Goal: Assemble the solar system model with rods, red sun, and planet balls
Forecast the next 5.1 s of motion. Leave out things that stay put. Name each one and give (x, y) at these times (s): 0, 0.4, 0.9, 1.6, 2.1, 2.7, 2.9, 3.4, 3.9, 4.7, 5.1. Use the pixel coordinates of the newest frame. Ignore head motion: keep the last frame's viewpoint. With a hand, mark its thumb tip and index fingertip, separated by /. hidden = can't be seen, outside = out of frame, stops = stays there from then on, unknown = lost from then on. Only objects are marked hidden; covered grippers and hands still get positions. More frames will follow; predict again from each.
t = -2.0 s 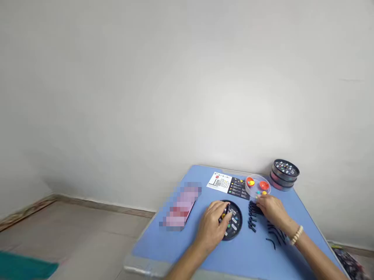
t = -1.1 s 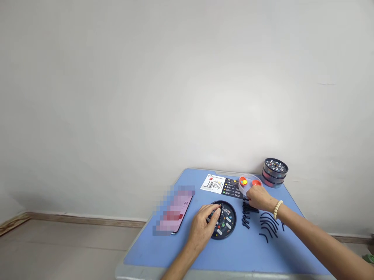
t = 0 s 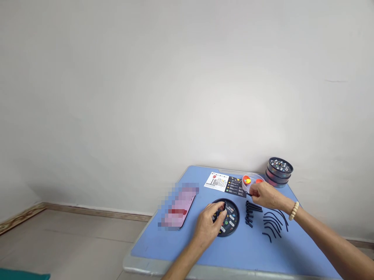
short black connector arm: (250, 194) (235, 201) (229, 201) (227, 213) (231, 215) stops
long curved black rod: (283, 215) (283, 215) (283, 215) (283, 215) hidden hidden hidden hidden hidden (278, 204) (278, 197)
left hand: (223, 211)/(227, 206) (223, 210)/(227, 201) (225, 208)/(229, 200) (223, 214)/(227, 216) (222, 217)/(225, 219) (222, 216)/(224, 219) (222, 216)/(224, 219) (225, 217)/(226, 216) (227, 218)/(229, 215) (228, 217)/(230, 219) (230, 217)/(231, 216)
right hand: (258, 197)/(255, 200) (243, 203)/(238, 207) (237, 201)/(233, 206) (234, 211)/(231, 217) (245, 203)/(237, 201) (273, 206)/(269, 207) (274, 205)/(268, 207) (285, 206)/(280, 209) (277, 205)/(276, 212) (278, 204)/(275, 208) (281, 198)/(277, 201)

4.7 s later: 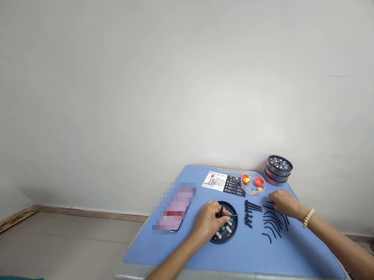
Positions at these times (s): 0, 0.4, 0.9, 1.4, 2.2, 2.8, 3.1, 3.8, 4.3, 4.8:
short black connector arm: (231, 216) (231, 216) (231, 216) (230, 217) (230, 219) (233, 212) (232, 211) (231, 198) (231, 195) (234, 197)
long curved black rod: (279, 212) (279, 212) (279, 212) (273, 209) (275, 202) (235, 243) (237, 234) (240, 211) (247, 194) (247, 195)
left hand: (227, 217)/(228, 219) (228, 218)/(230, 217) (227, 218)/(229, 217) (228, 218)/(230, 217) (220, 222)/(221, 223) (224, 216)/(225, 219) (227, 213)/(225, 217) (227, 199)/(223, 202) (228, 195)/(228, 199) (230, 197)/(230, 199)
right hand: (277, 202)/(275, 206) (281, 197)/(276, 200) (281, 197)/(275, 200) (282, 209)/(278, 215) (286, 205)/(280, 208) (250, 249)/(238, 251) (249, 246)/(235, 246) (250, 219)/(245, 219) (251, 199)/(247, 193) (244, 200)/(241, 200)

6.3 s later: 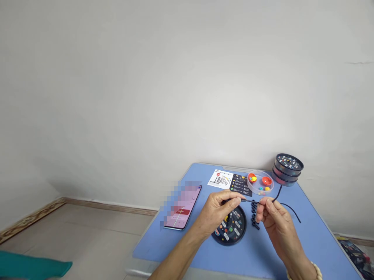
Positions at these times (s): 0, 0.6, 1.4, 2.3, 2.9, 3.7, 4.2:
short black connector arm: (241, 200) (239, 203) (238, 205) (236, 208) (235, 203) (238, 203) (242, 206)
long curved black rod: (270, 201) (267, 207) (266, 207) (264, 213) (264, 196) (266, 202) (266, 204)
left hand: (241, 200)/(248, 201) (239, 202)/(243, 205) (244, 205)/(247, 209) (231, 206)/(231, 209) (230, 208)/(233, 206) (229, 202)/(235, 206) (231, 204)/(236, 213)
right hand: (267, 201)/(259, 204) (258, 206)/(253, 202) (250, 206)/(249, 208) (250, 211)/(247, 210) (264, 210)/(263, 205) (265, 202)/(268, 189) (270, 203)/(263, 202)

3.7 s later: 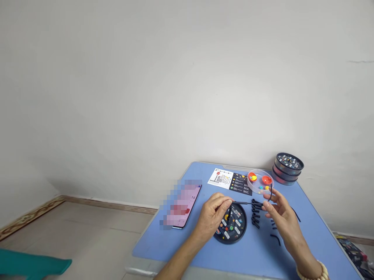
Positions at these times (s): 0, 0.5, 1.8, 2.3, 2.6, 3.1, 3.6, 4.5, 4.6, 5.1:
round black model base: (230, 223) (231, 224) (233, 227) (234, 229) (234, 229) (234, 229) (233, 227) (223, 226) stops
short black connector arm: (238, 202) (242, 205) (243, 206) (243, 207) (243, 207) (243, 207) (241, 210) (232, 218) stops
long curved black rod: (266, 201) (264, 203) (268, 202) (268, 203) (268, 203) (270, 203) (268, 207) (256, 213) (253, 210) (253, 210)
long curved black rod: (295, 212) (295, 212) (295, 212) (295, 212) (295, 212) (295, 212) (295, 212) (295, 212) (293, 210) (287, 205)
left hand: (230, 201)/(235, 205) (231, 203)/(236, 212) (236, 207)/(240, 208) (237, 208)/(241, 209) (237, 213)/(241, 206) (235, 212)/(240, 207) (236, 214)/(240, 210) (224, 221)/(221, 226) (224, 220)/(222, 225) (225, 219)/(226, 223)
right hand: (265, 201)/(268, 188) (270, 202)/(264, 201) (270, 201)/(270, 199) (270, 203)/(269, 201) (268, 203)/(268, 203) (272, 204)/(272, 203) (270, 207)/(270, 206) (263, 210)/(259, 209) (272, 207)/(267, 203) (297, 208)/(290, 210)

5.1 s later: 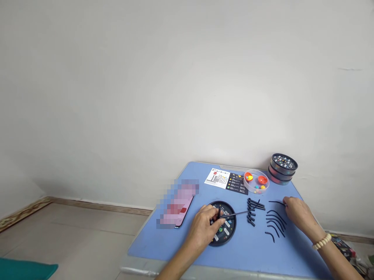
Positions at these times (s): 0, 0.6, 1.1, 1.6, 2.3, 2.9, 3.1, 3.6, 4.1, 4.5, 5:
long curved black rod: (282, 203) (282, 199) (264, 200) (262, 200) (263, 192) (259, 195) (245, 195) (242, 191) (253, 197) (251, 201) (260, 213)
short black connector arm: (256, 203) (256, 203) (256, 203) (253, 199) (253, 194) (235, 197) (233, 199) (231, 194) (235, 198) stops
left hand: (221, 218)/(222, 222) (219, 207)/(223, 205) (232, 194)/(235, 195) (247, 198)/(254, 199) (247, 196)/(251, 195) (225, 203)/(226, 202) (224, 206)/(225, 204) (233, 199)/(242, 196) (237, 202)/(244, 199) (236, 201)/(240, 203) (238, 200)/(240, 204)
right hand: (291, 207)/(284, 209) (284, 201)/(279, 203) (262, 199)/(262, 204) (261, 203)/(259, 205) (261, 197)/(259, 196) (264, 196)/(260, 205) (246, 200)/(241, 198) (245, 198)/(241, 191) (255, 198)/(252, 205) (251, 202)/(245, 208) (244, 209)/(243, 203)

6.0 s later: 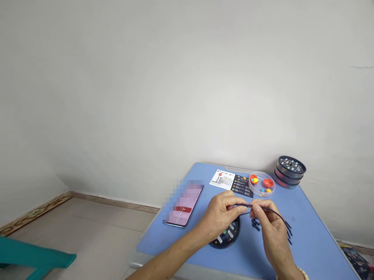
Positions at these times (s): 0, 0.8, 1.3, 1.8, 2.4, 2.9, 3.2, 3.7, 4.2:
long curved black rod: (273, 211) (273, 214) (273, 213) (286, 217) (275, 213) (273, 215) (272, 214) (271, 211) (265, 206)
short black connector arm: (241, 205) (242, 206) (243, 207) (243, 205) (243, 209) (242, 211) (242, 213) (242, 212) (234, 207)
left hand: (246, 208)/(250, 211) (245, 208)/(249, 216) (247, 209)/(251, 214) (245, 203)/(250, 211) (248, 208)/(252, 217) (246, 213)/(252, 214) (247, 215)/(254, 218) (247, 216)/(253, 213) (226, 210)/(230, 209)
right hand: (255, 206)/(253, 210) (250, 207)/(250, 214) (254, 212)/(252, 211) (266, 206)/(262, 212) (256, 209)/(254, 219) (254, 210)/(253, 221) (252, 211)/(252, 221) (253, 209)/(253, 219) (247, 204)/(251, 214)

